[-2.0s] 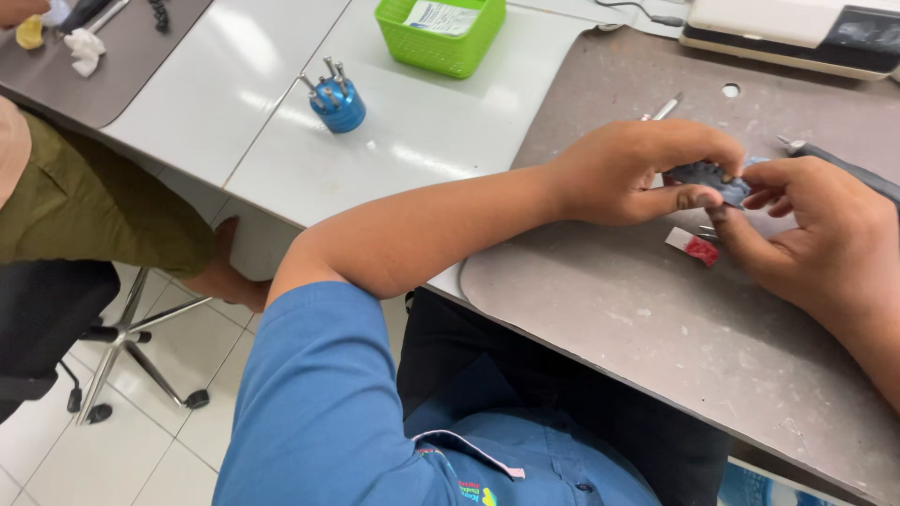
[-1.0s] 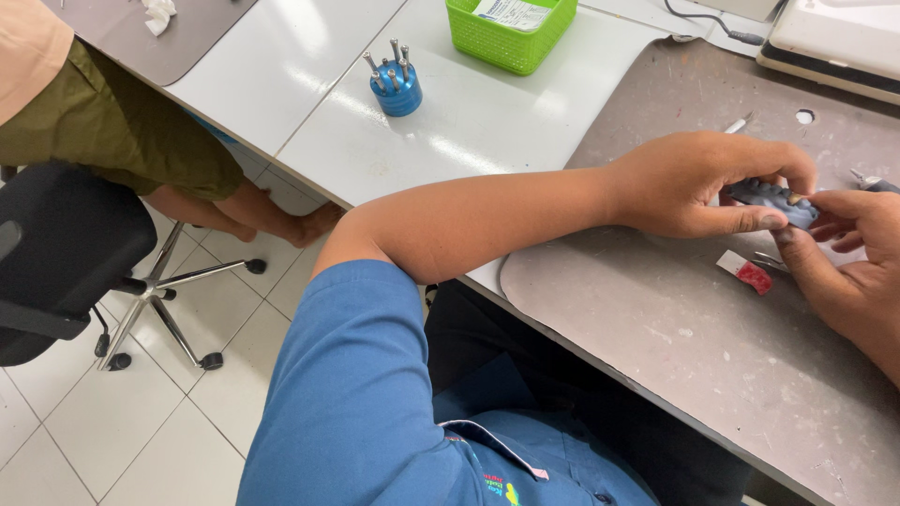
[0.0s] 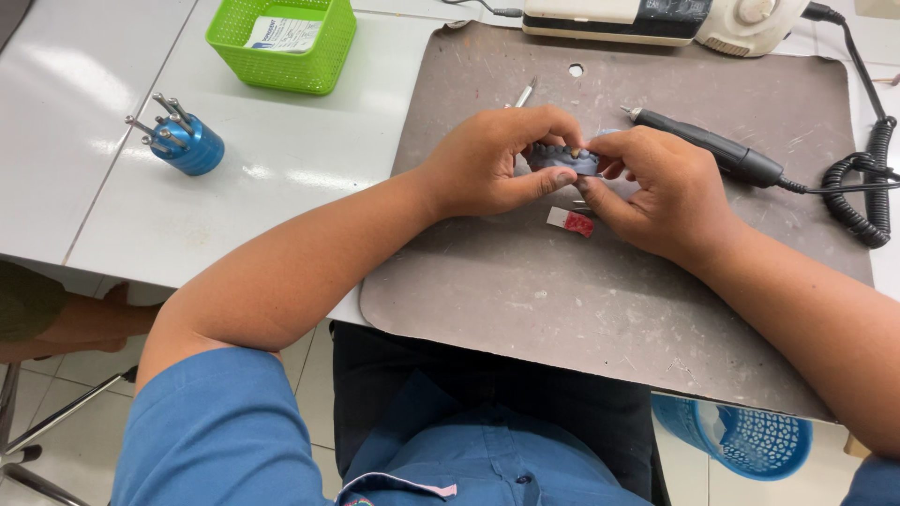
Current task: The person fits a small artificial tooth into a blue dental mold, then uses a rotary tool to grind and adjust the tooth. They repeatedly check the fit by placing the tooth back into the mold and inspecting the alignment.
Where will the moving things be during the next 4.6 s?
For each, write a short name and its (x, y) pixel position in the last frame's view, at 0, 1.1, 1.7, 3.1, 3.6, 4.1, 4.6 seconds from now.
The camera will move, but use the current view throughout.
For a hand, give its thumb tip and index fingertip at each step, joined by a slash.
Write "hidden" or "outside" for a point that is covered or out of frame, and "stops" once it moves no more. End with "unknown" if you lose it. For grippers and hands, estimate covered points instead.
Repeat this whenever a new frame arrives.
blue dental mold with artificial tooth: (564, 160) (575, 176) stops
left hand: (566, 183)/(575, 143) (581, 206)/(589, 168) (573, 211)/(580, 171) (570, 211)/(576, 173) (556, 206)/(577, 167) (559, 205)/(579, 168) (552, 205)/(578, 167)
right hand: (582, 182)/(592, 148) (591, 199)/(605, 165) (576, 204)/(591, 180) (593, 197)/(597, 169) (591, 195)/(602, 169) (597, 192)/(609, 161) (595, 191)/(608, 157)

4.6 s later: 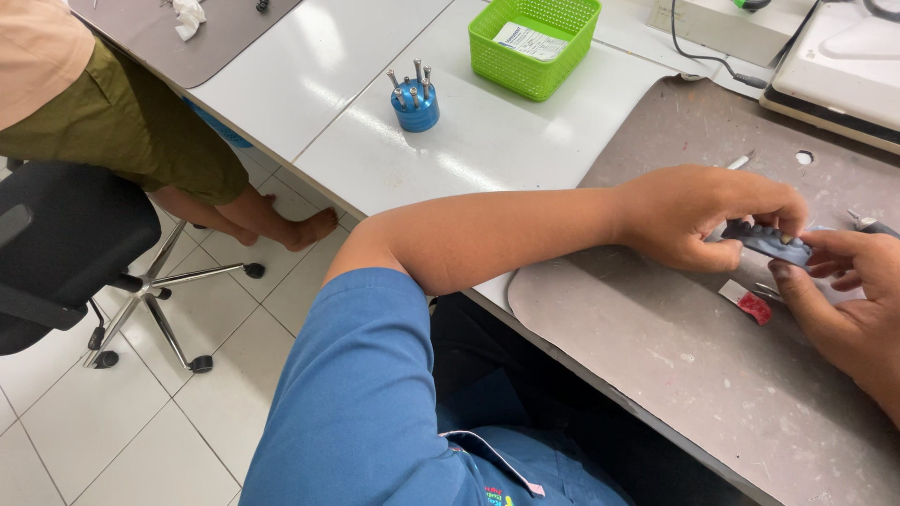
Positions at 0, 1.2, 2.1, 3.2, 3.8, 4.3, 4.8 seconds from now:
blue dental mold with artificial tooth: (768, 242) (741, 261) (733, 265) (718, 270) (720, 271) (719, 273) (709, 275)
left hand: (736, 260)/(789, 231) (700, 260)/(760, 250) (725, 293)/(756, 261) (709, 301)/(734, 267) (708, 300)/(733, 271) (709, 298)/(735, 280) (701, 290)/(740, 279)
right hand: (779, 268)/(810, 238) (755, 286)/(777, 259) (743, 291)/(775, 267) (732, 296)/(757, 269) (733, 295)/(761, 275) (730, 294)/(753, 278) (731, 300)/(784, 263)

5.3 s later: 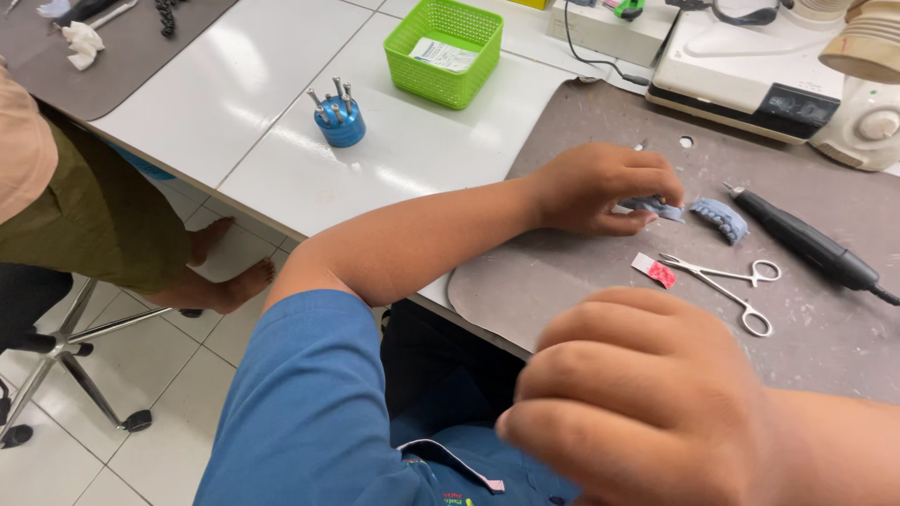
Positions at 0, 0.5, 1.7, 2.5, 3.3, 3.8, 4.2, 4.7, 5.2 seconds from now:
blue dental mold with artificial tooth: (652, 207) (642, 216) (632, 217) (633, 222) (684, 231) (666, 245) (653, 248) stops
left hand: (647, 220)/(672, 204) (637, 232)/(666, 216) (625, 234)/(654, 217) (629, 240)/(654, 213) (686, 256)/(702, 215) (665, 263)/(686, 234) (651, 267)/(669, 239) (651, 265)/(674, 237) (653, 265)/(676, 235)
right hand: (556, 505)/(541, 417) outside/(406, 504) (410, 496)/(444, 480) (719, 213)/(742, 212) (711, 244)/(724, 219) (688, 265)/(705, 231) (674, 267)/(687, 239) stops

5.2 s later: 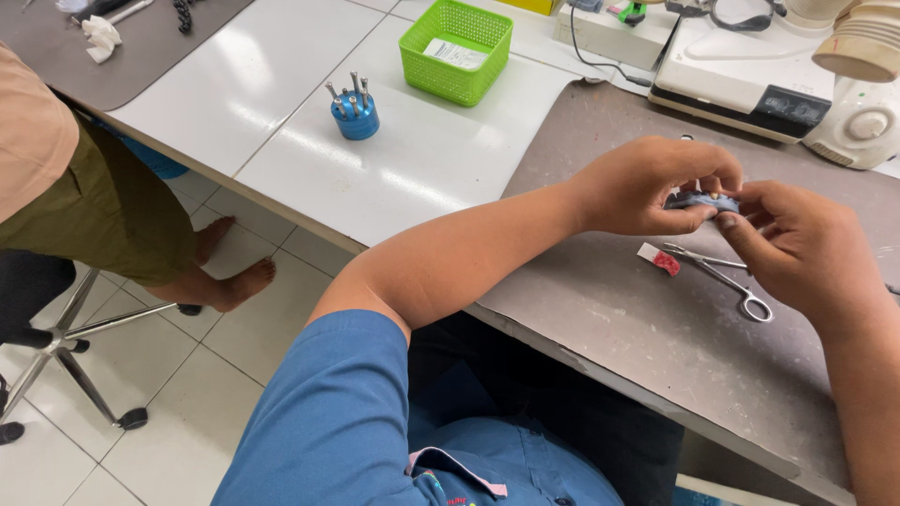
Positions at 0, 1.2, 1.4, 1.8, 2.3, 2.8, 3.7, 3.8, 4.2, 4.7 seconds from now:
blue dental mold with artificial tooth: (703, 201) (697, 207) (698, 207) (697, 208) (695, 213) (694, 214) stops
left hand: (706, 214)/(732, 182) (704, 220)/(728, 188) (704, 221)/(729, 189) (703, 222)/(729, 191) (702, 227)/(728, 194) (699, 228)/(726, 196) (701, 231)/(728, 200) (699, 232)/(727, 200) (699, 232)/(726, 203) (697, 232)/(722, 207)
right hand: (726, 217)/(731, 199) (715, 224)/(733, 223) (716, 222)/(732, 220) (716, 225)/(736, 228) (713, 228)/(731, 226) (713, 231)/(725, 222) (711, 232)/(733, 236) (710, 231)/(729, 234) (710, 233)/(723, 230) (709, 234)/(719, 227)

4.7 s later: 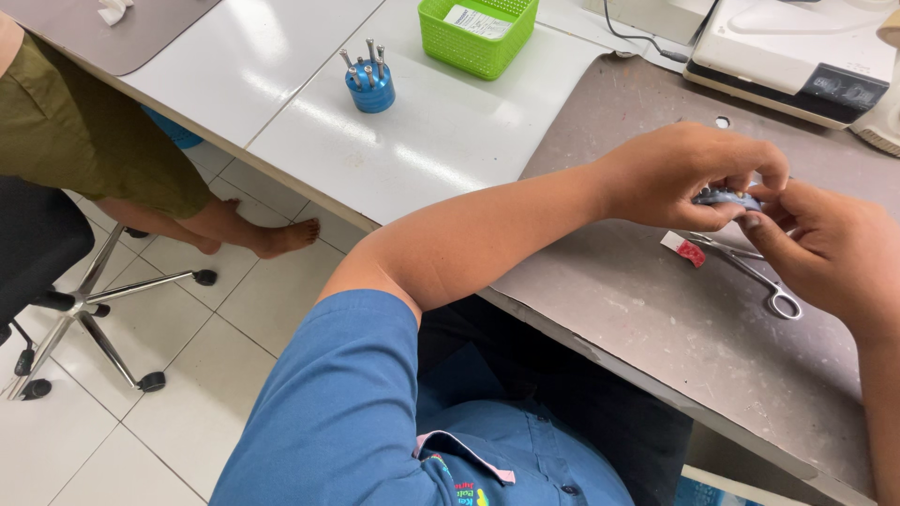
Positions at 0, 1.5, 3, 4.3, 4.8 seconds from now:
blue dental mold with artificial tooth: (728, 198) (739, 202) (722, 221) (729, 213) (728, 214)
left hand: (736, 212)/(768, 184) (735, 220)/(776, 187) (719, 241)/(730, 207) (726, 229)/(745, 198) (727, 228)/(743, 198)
right hand: (746, 216)/(757, 209) (743, 226)/(768, 192) (730, 237)/(754, 210) stops

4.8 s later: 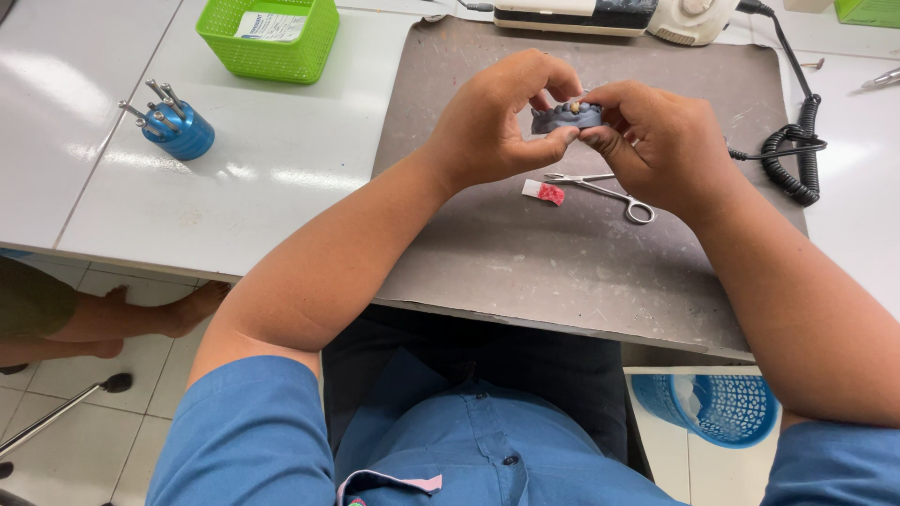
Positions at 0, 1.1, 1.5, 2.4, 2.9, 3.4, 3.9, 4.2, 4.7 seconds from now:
blue dental mold with artificial tooth: (567, 118) (577, 103) (607, 77) (587, 107) (585, 111) (582, 112) (583, 109) (584, 110) (585, 96)
left hand: (569, 132)/(571, 97) (572, 123)/(570, 66) (582, 118)/(590, 44) (558, 76)/(559, 86) (559, 81)/(557, 95) (561, 82)/(558, 98) (561, 81)/(561, 93) (558, 84)/(557, 92) (557, 74)/(564, 75)
right hand: (580, 134)/(590, 102) (582, 126)/(604, 97) (599, 113)/(630, 97) (588, 135)/(613, 101) (587, 139)/(609, 106) (585, 138)/(605, 112) (591, 137)/(605, 109) (591, 133)/(626, 87) (593, 120)/(610, 85)

